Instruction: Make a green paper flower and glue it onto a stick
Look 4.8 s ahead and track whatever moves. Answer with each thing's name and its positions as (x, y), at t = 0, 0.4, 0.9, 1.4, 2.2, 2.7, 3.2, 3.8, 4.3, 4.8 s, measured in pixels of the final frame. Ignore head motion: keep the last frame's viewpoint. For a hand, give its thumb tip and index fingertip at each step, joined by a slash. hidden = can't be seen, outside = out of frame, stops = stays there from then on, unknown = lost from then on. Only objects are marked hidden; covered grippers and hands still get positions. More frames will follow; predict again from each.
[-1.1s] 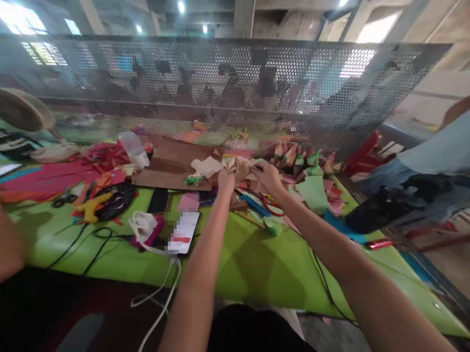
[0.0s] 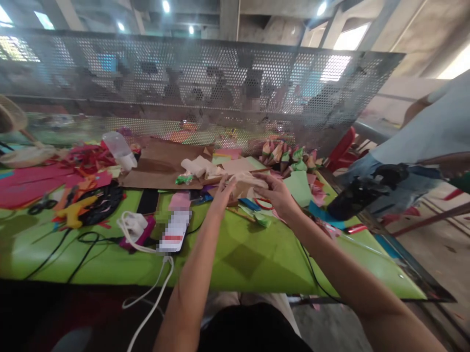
beige tissue paper sheet: (246, 185) (237, 217) (238, 228) (238, 228) (235, 239) (234, 247) (239, 247) (239, 245) (238, 244) (237, 240)
black glue gun cord: (309, 262) (309, 262) (308, 235) (313, 263) (297, 245) stops
left hand: (236, 179)/(229, 174) (229, 217)/(229, 198) (310, 247)/(311, 242) outside/(335, 345) (230, 269)/(231, 255) (234, 270)/(238, 247) (232, 259)/(235, 241) (228, 275)/(235, 261) (230, 264)/(231, 266) (230, 255)/(229, 258)
right hand: (253, 190)/(251, 176) (278, 175)/(272, 171) (340, 146)/(325, 142) (429, 105)/(405, 96) (250, 240)/(243, 228) (240, 237)/(242, 234) (251, 255)/(239, 241) (258, 264)/(254, 262) (257, 256)/(258, 261) (258, 254)/(248, 252)

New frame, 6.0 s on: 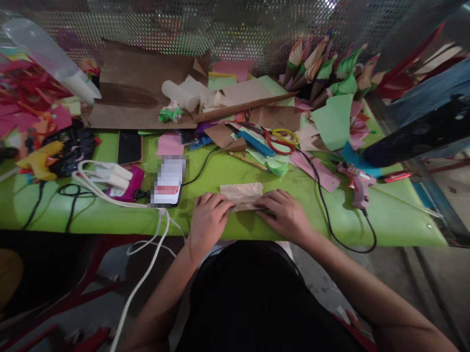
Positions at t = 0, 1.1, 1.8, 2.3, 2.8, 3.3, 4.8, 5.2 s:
beige tissue paper sheet: (242, 196) (241, 198) (242, 199) (239, 198) (243, 195) (266, 162) (278, 148) (273, 146)
brown paper cone: (236, 146) (236, 146) (236, 146) (236, 146) (236, 146) (236, 146) (253, 152) (255, 149)
left hand: (229, 208)/(234, 206) (230, 206)/(231, 206) (229, 204)/(229, 205) (226, 198)/(229, 195) (225, 193)/(229, 195) (242, 162)/(244, 163) (261, 161)/(259, 154) (264, 159)/(255, 156)
right hand: (256, 208)/(253, 208) (257, 203)/(255, 207) (256, 201)/(256, 204) (255, 199)/(253, 198) (252, 196)/(247, 191) (267, 163)/(267, 162) (264, 150)/(265, 147) (275, 144)/(278, 140)

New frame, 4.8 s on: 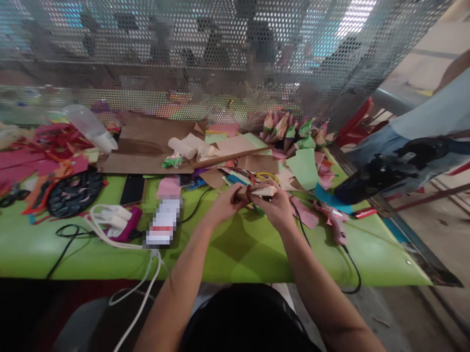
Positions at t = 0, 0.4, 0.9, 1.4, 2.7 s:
right hand: (248, 194)/(250, 192) (257, 190)/(259, 186) (251, 192)/(246, 193) (235, 201)/(238, 201) (237, 201)/(237, 194)

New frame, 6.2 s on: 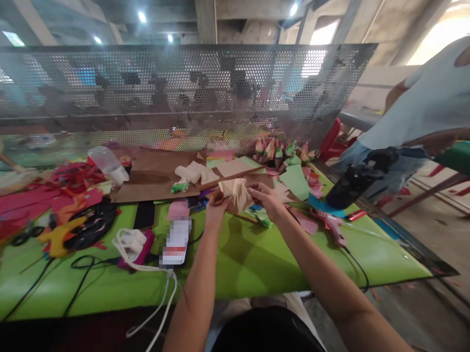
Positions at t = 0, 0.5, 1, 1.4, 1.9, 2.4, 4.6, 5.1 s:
beige tissue paper sheet: (236, 194) (246, 196) (250, 200) (251, 199) (251, 196) (252, 192) (243, 205) (243, 204)
brown paper cone: (217, 198) (221, 199) (217, 199) (223, 200) (224, 199) (221, 198) (238, 209) hidden
left hand: (234, 197)/(225, 194) (236, 200)/(227, 196) (233, 199)/(229, 199) (240, 204)/(233, 196) (239, 202)/(231, 198) (239, 199)/(229, 200) (249, 212)/(241, 212) unknown
right hand: (245, 189)/(247, 189) (255, 196)/(254, 191) (263, 197)/(259, 197) (256, 201)/(255, 190) (258, 200)/(258, 197) (260, 193)/(256, 185) (250, 204)/(240, 202) (247, 206)/(240, 208)

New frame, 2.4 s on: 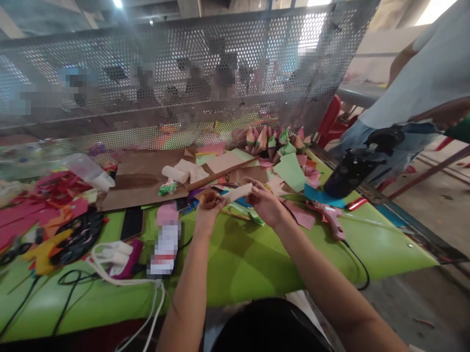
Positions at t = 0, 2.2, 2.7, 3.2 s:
beige tissue paper sheet: (238, 193) (230, 207) stops
brown paper cone: (209, 199) (228, 210) hidden hidden
left hand: (227, 200)/(218, 200) (240, 211)/(231, 213) unknown
right hand: (248, 192)/(244, 183) (238, 204)/(227, 203) (235, 207)/(228, 209) (234, 211)/(227, 211)

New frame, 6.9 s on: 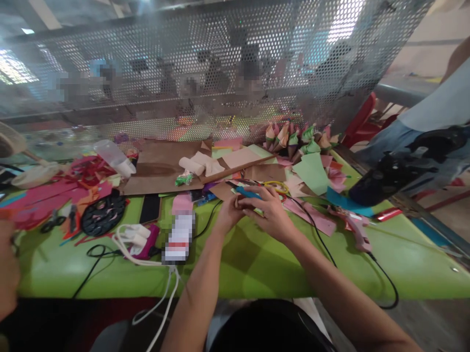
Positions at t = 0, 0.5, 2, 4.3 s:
left hand: (247, 212)/(246, 205) (242, 212)/(245, 204) (251, 206)/(241, 201) (244, 209)/(238, 200)
right hand: (243, 208)/(237, 206) (239, 213)/(236, 210) (243, 209)/(236, 204) (220, 166)/(221, 166)

